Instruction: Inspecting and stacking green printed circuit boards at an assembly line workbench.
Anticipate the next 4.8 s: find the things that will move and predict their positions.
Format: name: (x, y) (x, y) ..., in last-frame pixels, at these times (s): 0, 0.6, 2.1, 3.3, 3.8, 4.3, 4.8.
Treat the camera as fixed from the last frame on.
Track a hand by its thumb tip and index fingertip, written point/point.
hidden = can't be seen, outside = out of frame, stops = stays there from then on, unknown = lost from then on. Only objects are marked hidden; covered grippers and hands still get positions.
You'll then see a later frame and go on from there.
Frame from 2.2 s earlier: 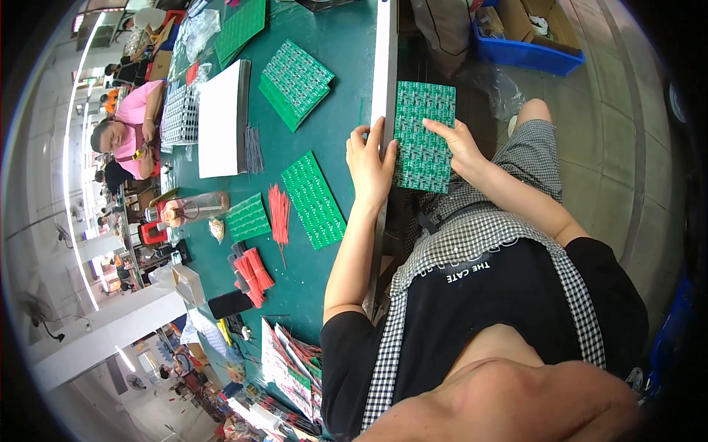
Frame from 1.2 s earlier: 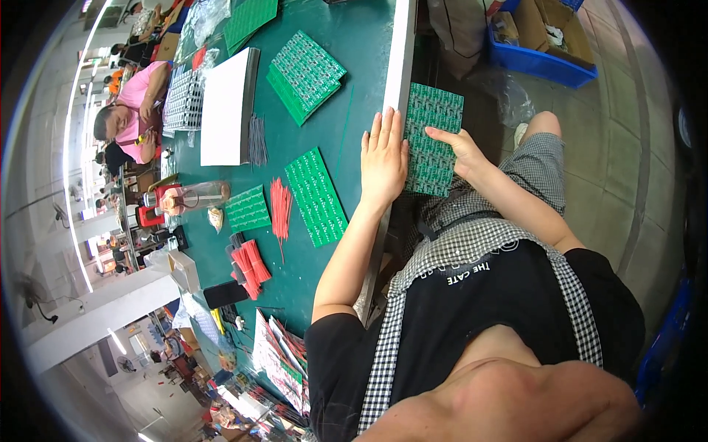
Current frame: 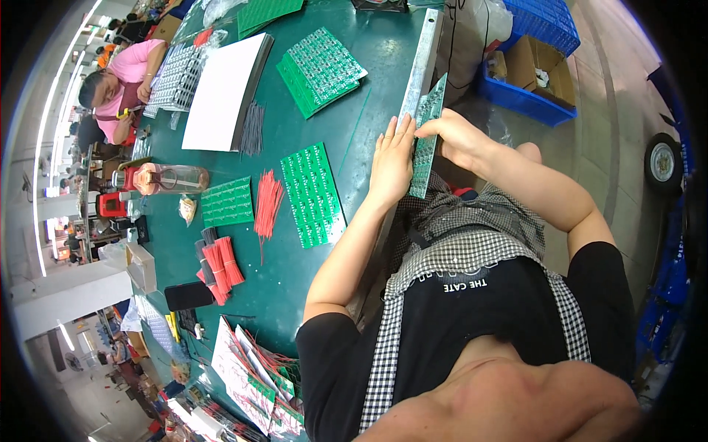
green circuit board panel: (427, 137) (447, 150) (428, 146) (434, 146) (439, 142) stops
left hand: (406, 148)/(412, 120) (404, 147)/(407, 122) (400, 148)/(398, 121) (395, 137)/(405, 112) (406, 133)/(410, 107) stops
right hand: (419, 129)/(406, 119) (451, 139)/(440, 130) (433, 138)/(422, 126) (435, 135)/(428, 124) (437, 126)/(429, 116) (438, 127)/(428, 115) (441, 141)/(426, 124)

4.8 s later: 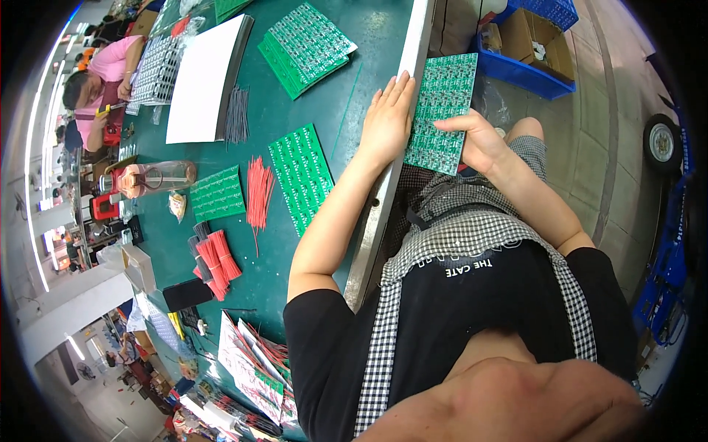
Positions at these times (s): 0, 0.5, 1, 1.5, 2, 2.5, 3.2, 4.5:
green circuit board panel: (441, 114) (439, 109) (444, 117) (439, 117) (443, 121) (458, 133) (441, 125) (436, 122)
left hand: (407, 109)/(410, 79) (409, 106)/(411, 77) (406, 108)/(410, 80) (404, 110)/(408, 81) (405, 110)/(408, 81) (420, 115)/(420, 111) (403, 116)/(392, 97) (403, 106)/(401, 79)
right hand: (441, 118)/(424, 100) (434, 125)/(420, 101) (448, 108)/(436, 99) (434, 117)/(422, 101) (445, 116)/(435, 109) (472, 136)/(458, 125) (445, 120)/(435, 114) (436, 107)/(424, 97)

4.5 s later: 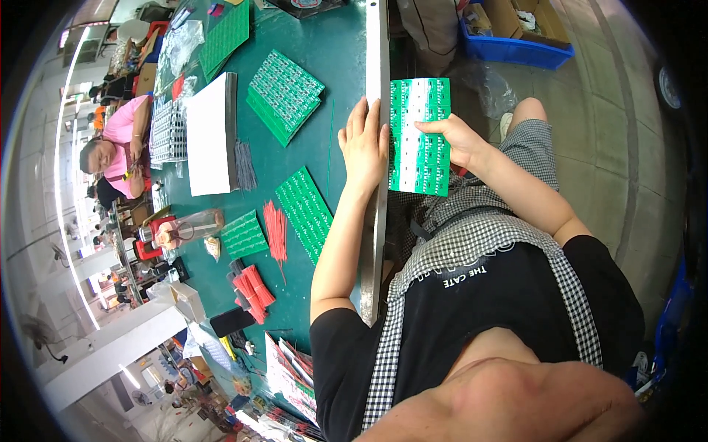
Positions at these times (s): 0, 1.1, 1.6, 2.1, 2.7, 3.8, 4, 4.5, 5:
green circuit board panel: (419, 136) (419, 131) (426, 131) (438, 130) (447, 129) (452, 128) (454, 126) (448, 128) (432, 131)
left hand: (386, 127)/(376, 102) (396, 121)/(389, 93) (395, 119)/(389, 93) (401, 120)/(392, 92) (407, 124)/(393, 99) (413, 173)/(398, 150) (413, 174)/(397, 151) (409, 172)/(395, 150) (400, 172)/(386, 150)
right hand: (415, 122)/(404, 114) (417, 122)/(401, 109) (443, 76)/(414, 95) (406, 92)/(414, 99) (413, 92)/(421, 96) (413, 95)/(420, 96) (414, 93)/(414, 92) (405, 69)/(417, 94) (424, 110)/(414, 108)

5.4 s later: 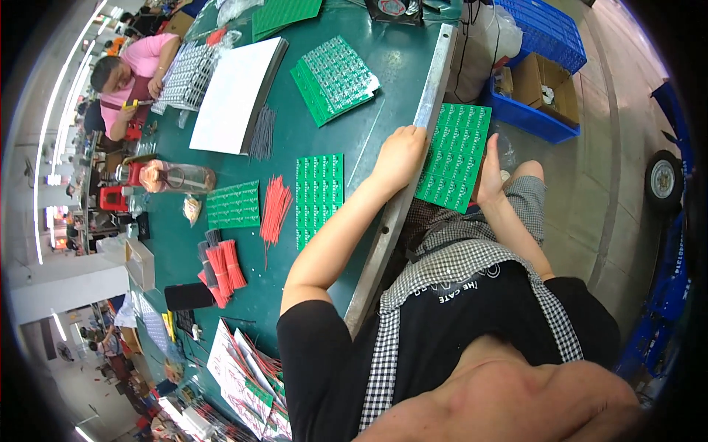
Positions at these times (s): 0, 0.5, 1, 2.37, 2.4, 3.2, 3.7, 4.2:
green circuit board panel: (452, 157) (439, 147) (456, 163) (443, 161) (443, 161) (443, 161) (436, 161) (435, 161)
left hand: (421, 148)/(417, 141) (430, 127)/(430, 105) (454, 140)/(449, 120) (414, 152)/(406, 122) (414, 153)/(406, 122) (415, 151)/(406, 120) (420, 141)/(419, 110) (422, 141)/(420, 111)
right hand: (488, 133)/(450, 129) (462, 114)/(452, 95) (469, 123)/(464, 100) (453, 164)/(448, 155) (452, 163)/(447, 155) (453, 164)/(448, 155) (439, 158)/(432, 151) (436, 160)/(426, 151)

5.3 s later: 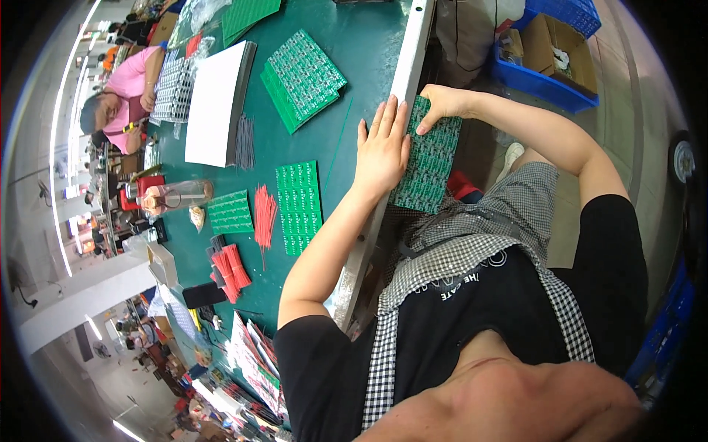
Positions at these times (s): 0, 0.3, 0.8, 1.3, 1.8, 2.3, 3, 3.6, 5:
green circuit board panel: (426, 156) (428, 154) (425, 154) (423, 152) (423, 154) (425, 156) (417, 149) (448, 154) (449, 176)
left hand: (406, 137)/(402, 104) (409, 137)/(404, 104) (408, 137)/(404, 102) (411, 170)/(385, 128) (409, 183)/(376, 142) (410, 184)/(383, 144) (406, 176)/(379, 139) (418, 159)/(410, 148) (419, 147)/(420, 154)
right hand: (422, 134)/(416, 124) (421, 130)/(411, 119) (421, 130)/(403, 115) (417, 127)/(405, 116) (417, 132)/(406, 118) (421, 135)/(404, 115) (416, 131)/(404, 119) (444, 134)/(440, 125) (462, 130)/(448, 129)

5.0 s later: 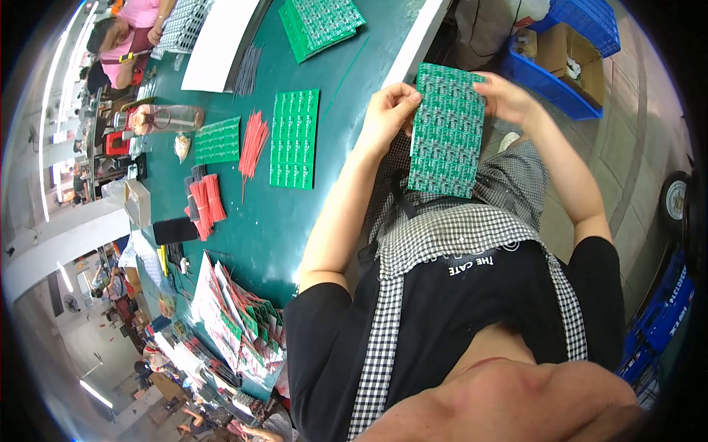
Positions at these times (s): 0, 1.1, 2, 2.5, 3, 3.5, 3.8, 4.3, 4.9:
green circuit board panel: (447, 130) (414, 133) (416, 128) (417, 129) (417, 126) (420, 123) (420, 121) stops
left hand: (422, 96)/(422, 104) (375, 92)/(376, 81) (378, 93)/(378, 80) unknown
right hand: (465, 89)/(451, 89) (424, 101)/(417, 96) (427, 97)/(418, 92) (428, 98)/(420, 94) (429, 96)/(421, 92) (432, 92)/(424, 89) stops

